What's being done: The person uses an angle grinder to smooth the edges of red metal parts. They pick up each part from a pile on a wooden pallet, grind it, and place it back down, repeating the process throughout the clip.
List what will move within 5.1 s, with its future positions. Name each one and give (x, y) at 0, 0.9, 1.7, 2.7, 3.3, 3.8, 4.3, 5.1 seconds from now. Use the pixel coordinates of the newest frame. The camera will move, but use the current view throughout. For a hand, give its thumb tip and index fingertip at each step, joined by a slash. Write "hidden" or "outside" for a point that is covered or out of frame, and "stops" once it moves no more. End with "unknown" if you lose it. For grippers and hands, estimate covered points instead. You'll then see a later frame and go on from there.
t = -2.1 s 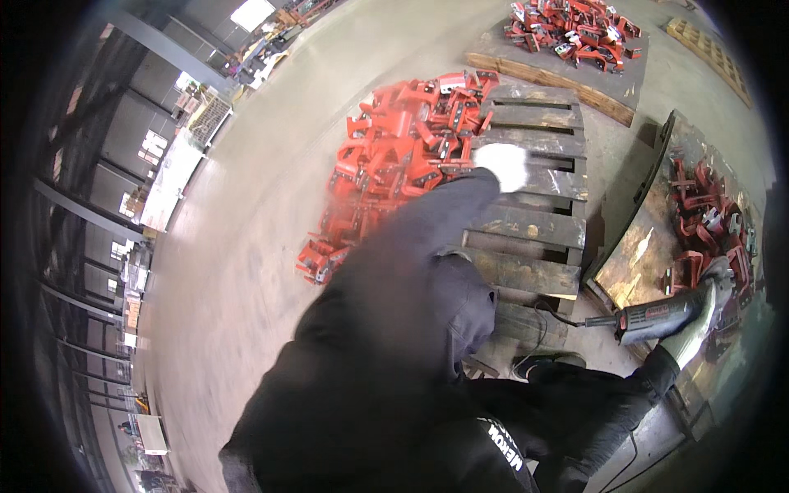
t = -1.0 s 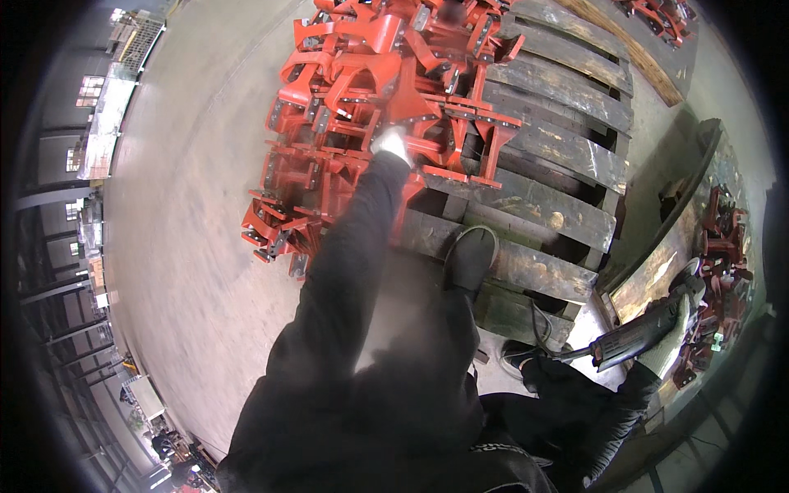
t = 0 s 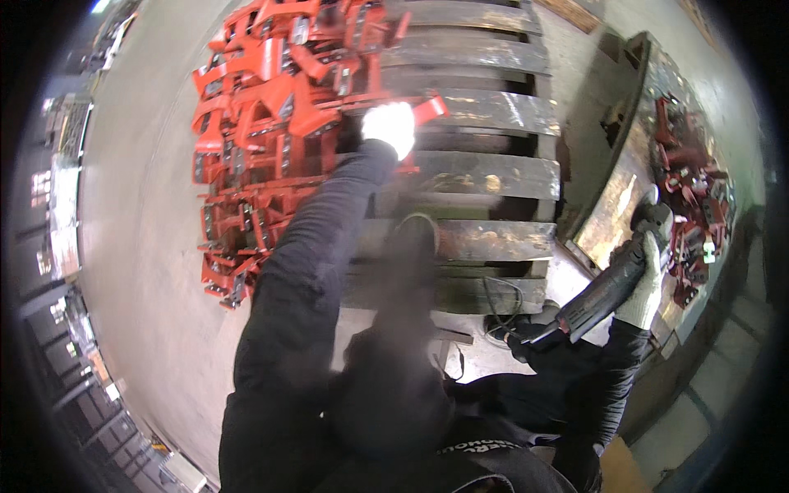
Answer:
black angle grinder: (620, 276) (574, 220) (571, 250) (562, 241) (559, 226) (562, 207) (574, 270) (574, 239)
red metal bracket: (414, 116) (493, 163) (498, 160) (500, 163) (498, 166) (498, 164) (500, 161) (512, 233)
left hand: (406, 132)/(397, 117) (482, 175)/(470, 152) (483, 177)/(476, 148) (485, 172)/(480, 151) (485, 174)/(478, 151) (482, 172)/(477, 151) (488, 171)/(473, 148) (498, 213)/(507, 218)
right hand: (650, 236)/(641, 233) (564, 196)/(566, 168) (556, 230)/(575, 201) (536, 233)/(565, 183) (528, 211)/(555, 158) (534, 189)/(559, 147) (568, 242)/(576, 225) (564, 217)/(598, 185)

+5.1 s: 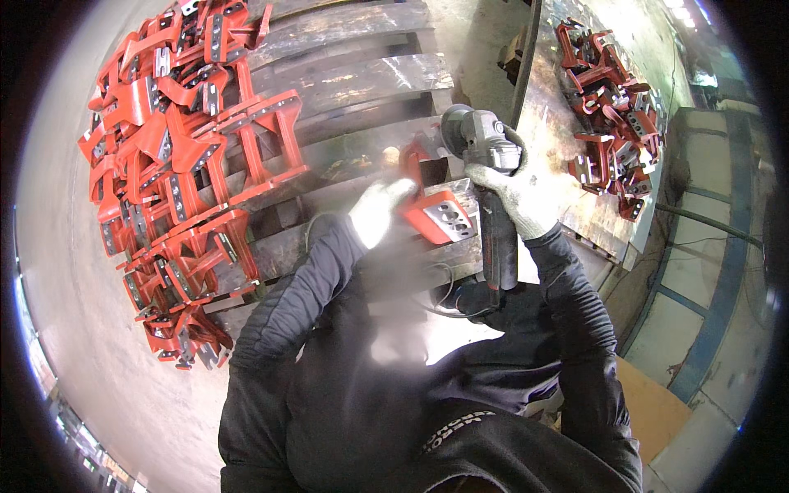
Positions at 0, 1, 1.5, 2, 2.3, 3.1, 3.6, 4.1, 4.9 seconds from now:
black angle grinder: (496, 191) (468, 159) (466, 157) (465, 154) (467, 155) (475, 191) (471, 200) (481, 219) (466, 187)
red metal bracket: (427, 203) (451, 199) (448, 196) (436, 181) (429, 179) (381, 156) (378, 158) (366, 139) (395, 157)
left hand: (405, 187)/(416, 189) (415, 180)/(439, 182) (411, 176)/(435, 177) (400, 167)/(423, 166) (393, 167)/(416, 165) (366, 140)/(360, 150) (358, 143)/(368, 150) (334, 136)/(352, 131) (385, 144)/(403, 143)
right hand: (477, 171)/(508, 129) (472, 184)/(479, 142) (481, 176)/(476, 145) (473, 194)/(477, 148) (464, 200)/(477, 150) (453, 204)/(477, 140) (458, 196)/(477, 143) (463, 199)/(480, 157) (438, 199)/(471, 135)

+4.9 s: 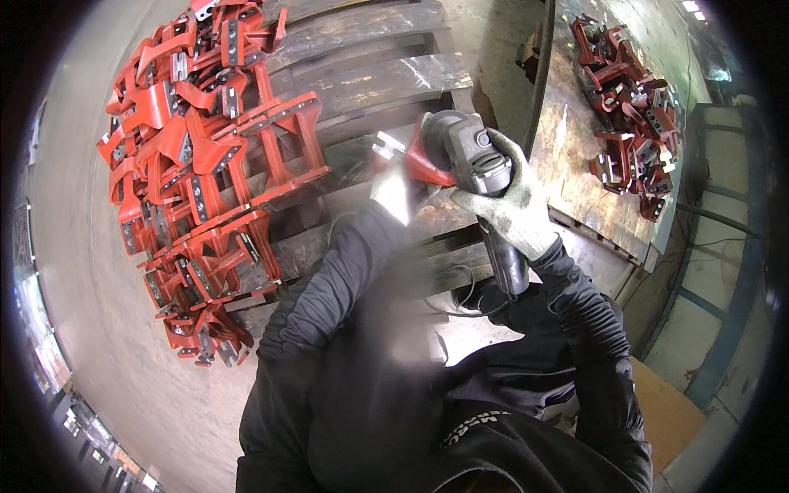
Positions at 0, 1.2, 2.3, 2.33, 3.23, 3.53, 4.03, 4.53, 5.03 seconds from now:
black angle grinder: (488, 187) (490, 193) (467, 149) (466, 150) (469, 183) (474, 205) (445, 174) (436, 146) (428, 151)
red metal bracket: (417, 158) (392, 144) (396, 130) (399, 129) stops
left hand: (407, 144)/(424, 144) (367, 142)/(391, 143) (394, 149)/(376, 128) (393, 148)/(376, 127) (395, 145)/(373, 123) stops
right hand: (461, 200)/(492, 135) (467, 211)/(495, 144) (440, 137)/(452, 101) (434, 132)/(444, 98) (443, 157)/(449, 134) (449, 187)/(469, 156) (431, 193)/(450, 148) (418, 158)/(437, 108) (419, 174)/(427, 130)

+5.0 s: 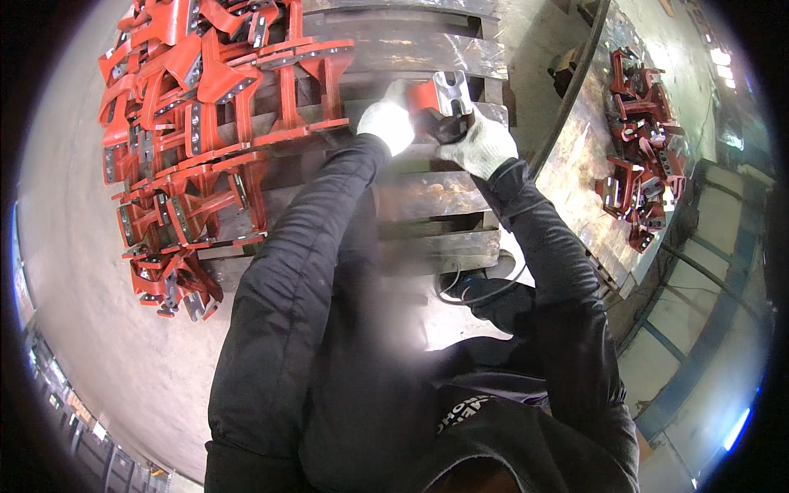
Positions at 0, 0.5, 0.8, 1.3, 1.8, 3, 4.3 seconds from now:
black angle grinder: (454, 129) (474, 141) (473, 135) (465, 125) (457, 115) (636, 275) (600, 229)
red metal bracket: (433, 97) (434, 97) (435, 97) (432, 98) (436, 97) (494, 96) hidden
left hand: (416, 114)/(398, 85) (418, 117)/(395, 81) (419, 116)/(399, 84) (419, 114)/(401, 86) (420, 116)/(403, 87) (476, 107)/(481, 77) (166, 77)/(171, 84)
right hand: (440, 150)/(457, 108) (455, 160)/(480, 117) (454, 154)/(480, 109) (452, 134)/(472, 87) (445, 109)/(461, 73) (670, 261)/(662, 251) (640, 197)/(626, 184)

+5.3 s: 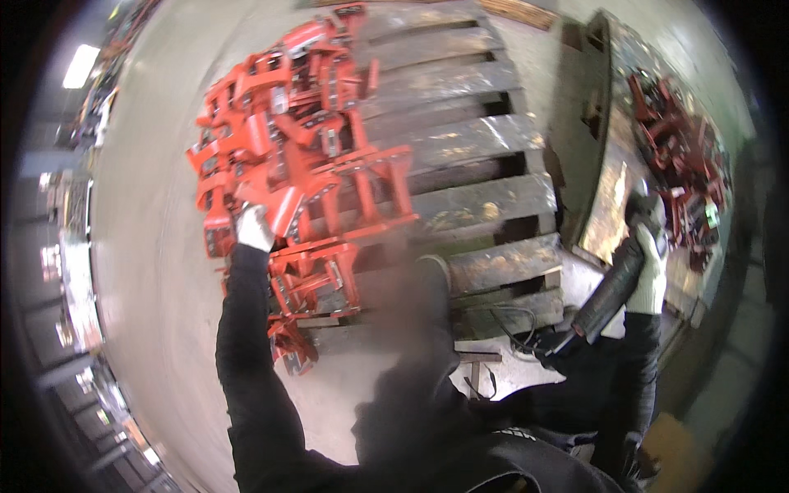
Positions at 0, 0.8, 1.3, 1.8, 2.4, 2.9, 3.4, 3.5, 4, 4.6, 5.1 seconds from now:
black angle grinder: (624, 271) (620, 275) (620, 278) (610, 270) (576, 237) (555, 222) (572, 268) (572, 263) (566, 257) (552, 231) (557, 229)
red metal bracket: (276, 210) (279, 229) (274, 224) (455, 170) (489, 184) (481, 191) stops
red metal bracket: (259, 180) (282, 198) stops
left hand: (265, 210)/(264, 204) (280, 243)/(284, 243) (283, 236)/(276, 230) (444, 188)/(420, 152) (476, 208)/(463, 178) (467, 207)/(461, 177) (475, 205)/(460, 171) stops
right hand: (645, 230)/(639, 232) (640, 235)/(637, 234) (640, 239)/(638, 233) (618, 233)/(622, 222) (563, 215)/(570, 189) (545, 186)/(540, 182) (558, 233)/(558, 219) (553, 233)/(566, 205) (539, 241)/(556, 192) (540, 213)/(531, 193) (545, 207)/(533, 195)

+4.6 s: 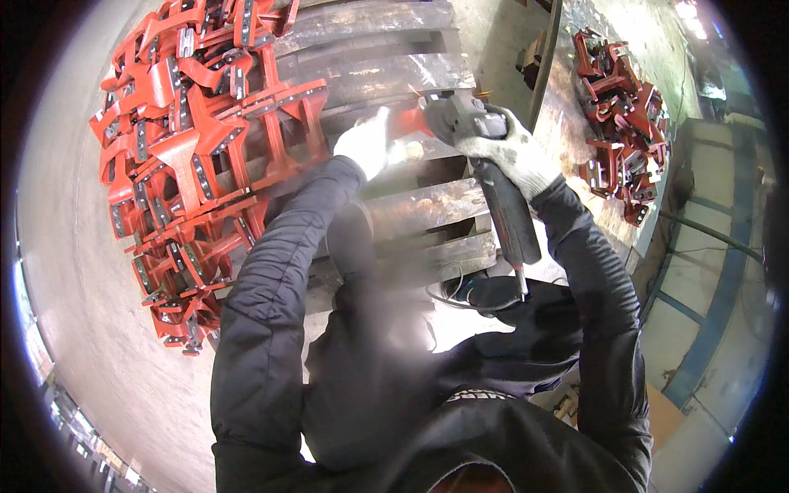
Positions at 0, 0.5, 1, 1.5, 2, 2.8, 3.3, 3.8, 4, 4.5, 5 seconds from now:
black angle grinder: (489, 170) (494, 169) (500, 166) (523, 228) (515, 187) (509, 196) (483, 157) (485, 159) (484, 156) (482, 155) (513, 174)
red metal bracket: (408, 124) (410, 125) (415, 123) (414, 119) (413, 165) (431, 171) (468, 193) (462, 186) (457, 179) (454, 178) (400, 135)
left hand: (391, 146)/(378, 108) (395, 147)/(382, 107) (391, 149)/(385, 109) (396, 137)/(379, 112) (409, 148)/(399, 152) (409, 156)/(423, 157) (442, 179)/(462, 179) (435, 166)/(454, 169) (431, 163)/(449, 165) (425, 161)/(443, 161) (387, 118)/(383, 126)
right hand: (476, 151)/(465, 130) (481, 145)/(466, 133) (483, 130)/(481, 124) (516, 191)/(512, 187) (501, 170)/(529, 138) (489, 179)/(519, 142) (491, 175)/(492, 144) (485, 189)/(496, 145) (485, 191)/(494, 145) (483, 194)/(495, 146) (493, 183)/(524, 134)

